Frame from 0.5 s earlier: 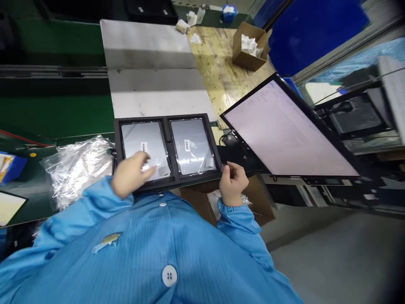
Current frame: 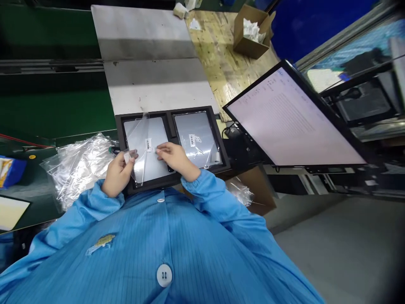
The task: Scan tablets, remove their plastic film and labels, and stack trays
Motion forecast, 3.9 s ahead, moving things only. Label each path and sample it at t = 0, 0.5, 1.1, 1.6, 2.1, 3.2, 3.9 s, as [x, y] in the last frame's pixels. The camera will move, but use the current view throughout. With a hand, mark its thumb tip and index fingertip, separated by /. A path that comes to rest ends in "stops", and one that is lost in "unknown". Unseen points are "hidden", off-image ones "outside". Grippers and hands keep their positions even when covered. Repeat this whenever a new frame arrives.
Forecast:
grey tablet: [147, 149] [147, 149] [146, 147] [150, 141] [154, 141] stops
clear plastic film: [139, 145] [79, 161] hidden hidden hidden hidden hidden
clear plastic film: [199, 142] [199, 142] [199, 142] [199, 142] [199, 139] [92, 158] hidden
white barcode label: [149, 145] [149, 144] [184, 142] hidden hidden hidden hidden
white barcode label: [192, 140] [192, 140] [192, 140] [192, 140] [192, 140] [191, 139] [249, 147]
left hand: [136, 157]/[135, 154] [99, 180]/[94, 176] [176, 160]/[174, 157] [159, 160]/[162, 154] [215, 158]/[208, 154] [110, 173]/[95, 176] [233, 151]/[224, 151]
right hand: [155, 150]/[160, 151] [145, 140]/[149, 140] [181, 142]/[187, 147] [183, 143]/[187, 143] [242, 132]/[238, 141] [193, 143]/[194, 143] [248, 148]/[249, 153]

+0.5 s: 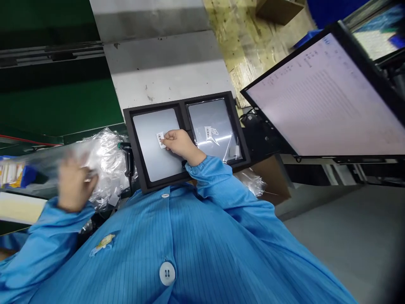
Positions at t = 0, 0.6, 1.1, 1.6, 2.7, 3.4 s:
grey tablet: [159, 144] [158, 142] [163, 138] [168, 137] stops
clear plastic film: [215, 133] [215, 133] [215, 133] [215, 130] [102, 156] hidden
white barcode label: [161, 139] [201, 136] hidden hidden hidden hidden
white barcode label: [208, 133] [208, 133] [208, 133] [208, 133] [207, 131] [278, 139]
left hand: [111, 180]/[106, 174] [192, 156]/[189, 153] [173, 157]/[175, 150] [234, 151]/[226, 147] [121, 171]/[107, 175] [257, 145]/[246, 144]
right hand: [157, 135]/[159, 135] [197, 136]/[203, 141] [200, 137]/[205, 137] [272, 122]/[264, 132] [210, 136]/[211, 136] [277, 140]/[277, 146]

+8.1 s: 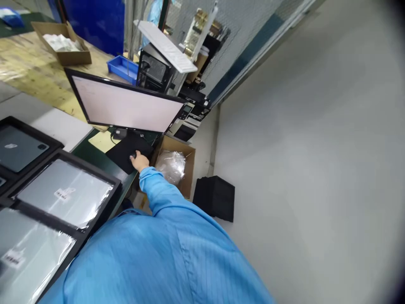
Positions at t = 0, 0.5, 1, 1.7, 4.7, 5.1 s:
black and green barcode scanner: hidden hidden [36, 236] [44, 214] hidden outside
clear plastic film: [27, 256] [27, 256] [27, 256] [27, 256] outside outside
white barcode label: [13, 259] hidden hidden hidden [40, 248] [32, 254]
right hand: [131, 156]/[137, 152] [129, 156]/[137, 152] [128, 173]/[129, 170] [134, 182]/[136, 181] [21, 264]/[36, 257] [5, 270]/[34, 260]

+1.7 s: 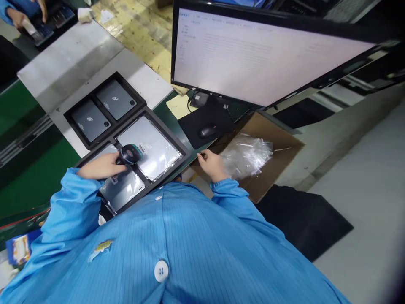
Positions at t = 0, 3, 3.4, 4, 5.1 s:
black and green barcode scanner: [128, 155] hidden [92, 200] stops
grey tablet: [115, 180] [115, 180] [115, 180] [108, 182] [104, 178]
clear plastic film: [116, 182] [95, 192] [64, 209] hidden hidden
white barcode label: hidden [123, 176] [119, 178] [147, 162] hidden
left hand: [128, 168]/[127, 164] [90, 193]/[99, 194] [79, 220]/[79, 225] [129, 175]/[129, 173] unknown
right hand: [199, 155]/[200, 154] [114, 181]/[121, 181] [108, 181]/[121, 183] [142, 164]/[145, 167] [169, 134]/[174, 138]

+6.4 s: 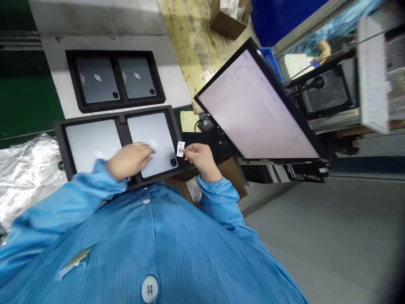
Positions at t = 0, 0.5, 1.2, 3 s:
black foam tray: [123, 149] [123, 149] [128, 151] [114, 77]
black foam tray: hidden hidden outside [126, 154]
grey tablet: [95, 149] [95, 149] [99, 152] [92, 79]
grey tablet: [153, 144] [146, 139] [153, 145] [134, 76]
white barcode label: [181, 149] [165, 144] hidden hidden
left hand: [153, 160]/[150, 158] [164, 151]/[157, 149] [75, 181]/[73, 190] [79, 169]/[80, 172]
right hand: [179, 149]/[184, 155] [168, 149]/[169, 151] [180, 156]/[177, 148] [170, 158]/[172, 152]

